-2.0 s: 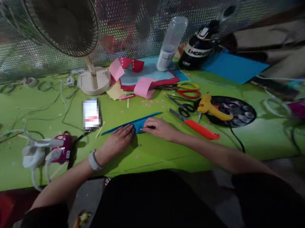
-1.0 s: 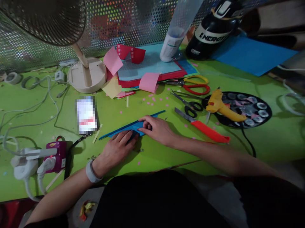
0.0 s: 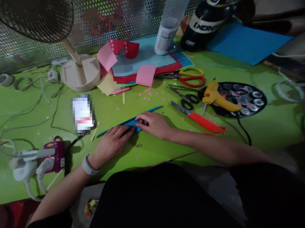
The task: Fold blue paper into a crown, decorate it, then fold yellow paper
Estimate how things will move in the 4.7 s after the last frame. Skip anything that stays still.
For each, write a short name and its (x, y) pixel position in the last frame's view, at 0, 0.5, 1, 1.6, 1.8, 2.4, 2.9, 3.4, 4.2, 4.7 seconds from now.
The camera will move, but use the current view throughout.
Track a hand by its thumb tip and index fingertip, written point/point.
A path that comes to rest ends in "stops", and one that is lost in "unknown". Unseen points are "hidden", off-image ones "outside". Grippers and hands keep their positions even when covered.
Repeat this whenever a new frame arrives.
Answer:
folded blue paper: (131, 124) (132, 124) (131, 123) (134, 122) (134, 122) (137, 121) (140, 123) (141, 121) (140, 123) (139, 123)
left hand: (127, 138)/(134, 130) (136, 145)/(136, 131) (139, 148)/(136, 131) (138, 147)/(135, 131) (138, 146)/(135, 131) (136, 144)/(135, 129) (143, 130)/(132, 135) (150, 131)/(137, 139) (138, 133)/(131, 143) (137, 134)/(130, 144)
right hand: (136, 124)/(135, 122) (135, 124)/(135, 123) (134, 123)/(134, 120) (142, 149)/(140, 128) (148, 143)/(147, 127) (144, 129)/(154, 128) (145, 130)/(154, 126) stops

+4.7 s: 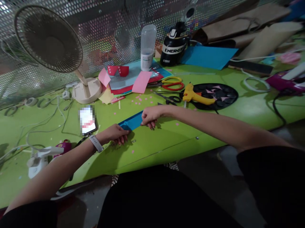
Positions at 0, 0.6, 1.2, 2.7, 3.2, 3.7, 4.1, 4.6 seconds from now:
folded blue paper: (132, 122) (131, 123) (125, 126) (131, 126) (130, 129) (126, 124) (127, 118) (133, 125)
left hand: (132, 132)/(126, 141) (131, 134)/(127, 142) (122, 127)/(122, 122) (125, 127)/(127, 125) (127, 127)/(128, 122) (122, 124)/(121, 129) (126, 117)/(125, 122) (132, 123)/(128, 131)
right hand: (139, 128)/(147, 125) (140, 128)/(148, 125) (131, 132)/(129, 126) (131, 120)/(132, 117) (132, 122)/(134, 122) (142, 95)/(144, 97) (130, 116)/(134, 118) (140, 97)/(140, 101)

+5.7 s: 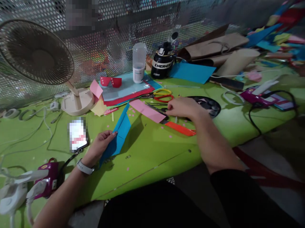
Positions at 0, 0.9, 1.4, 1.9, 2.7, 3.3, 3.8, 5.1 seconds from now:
folded blue paper: (118, 134) (119, 136) (117, 135) (118, 134) (113, 134) (121, 137) (125, 154) (126, 142)
black scissors: (163, 111) (163, 92) (140, 111) (141, 110) (147, 109) (150, 113) stops
left hand: (118, 133)/(115, 139) (118, 135)/(115, 141) (117, 133)/(116, 140) (116, 134)/(116, 140) (113, 132)/(113, 135) (121, 140)/(122, 139) (121, 153)/(122, 153) (122, 132)/(122, 132)
right hand: (168, 112)/(170, 112) (163, 98)/(166, 91) (143, 115)/(144, 108) (144, 114)/(145, 109) (149, 112)/(151, 111) (148, 105)/(146, 102) (128, 148)/(136, 147) (121, 139)/(125, 140)

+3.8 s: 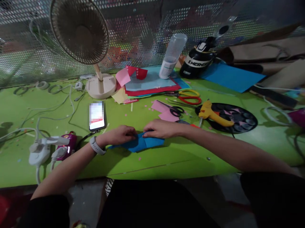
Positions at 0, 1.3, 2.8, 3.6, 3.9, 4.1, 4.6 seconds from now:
folded blue paper: (140, 142) (143, 130) (138, 124) (146, 131) (145, 129) (145, 129) (144, 132)
left hand: (136, 139)/(137, 140) (142, 119)/(140, 120) (142, 129)/(141, 133) (142, 130)/(149, 117) (141, 133)/(143, 128) (141, 136)/(143, 131) (143, 140)/(144, 133)
right hand: (144, 137)/(152, 138) (139, 126)/(142, 129) (149, 112)/(152, 118) (144, 129)/(147, 125) (145, 127)/(149, 125) (147, 128)/(149, 126) (147, 131)/(148, 129)

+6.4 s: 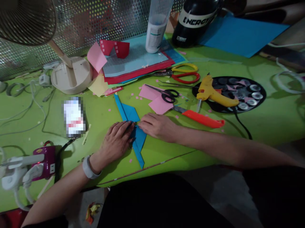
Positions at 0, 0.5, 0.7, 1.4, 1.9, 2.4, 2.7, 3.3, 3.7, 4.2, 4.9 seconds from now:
left hand: (132, 138)/(135, 125) (132, 138)/(135, 125) (132, 138)/(135, 127) (132, 137)/(135, 126) (131, 137)/(135, 126) (130, 136)/(134, 126) (130, 137)/(134, 126) (130, 136)/(133, 125) (130, 136)/(133, 125) (138, 124)/(126, 130) (138, 126)/(126, 130)
right hand: (142, 125)/(140, 127) (144, 131)/(141, 130) (146, 132)/(143, 131) (146, 132)/(145, 132) (147, 133)/(144, 131) (143, 122)/(141, 119) (130, 129)/(144, 132) (141, 129)/(152, 134) (134, 128)/(146, 133) (135, 128)/(146, 133) (132, 129)/(145, 134)

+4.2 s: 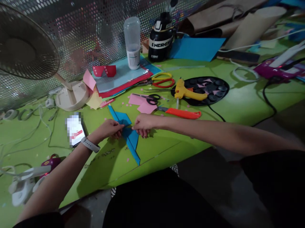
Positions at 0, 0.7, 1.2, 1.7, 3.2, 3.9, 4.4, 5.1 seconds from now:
folded blue paper: (128, 130) (128, 131) (128, 131) (127, 131) (125, 132) (113, 136) (116, 134) (116, 134)
right hand: (130, 131)/(138, 134) (127, 132)/(138, 135) (129, 131)/(138, 134) (125, 130)/(137, 135) (133, 122)/(130, 122) (124, 135)/(122, 137) (125, 138)/(123, 140) (121, 132)/(124, 134)

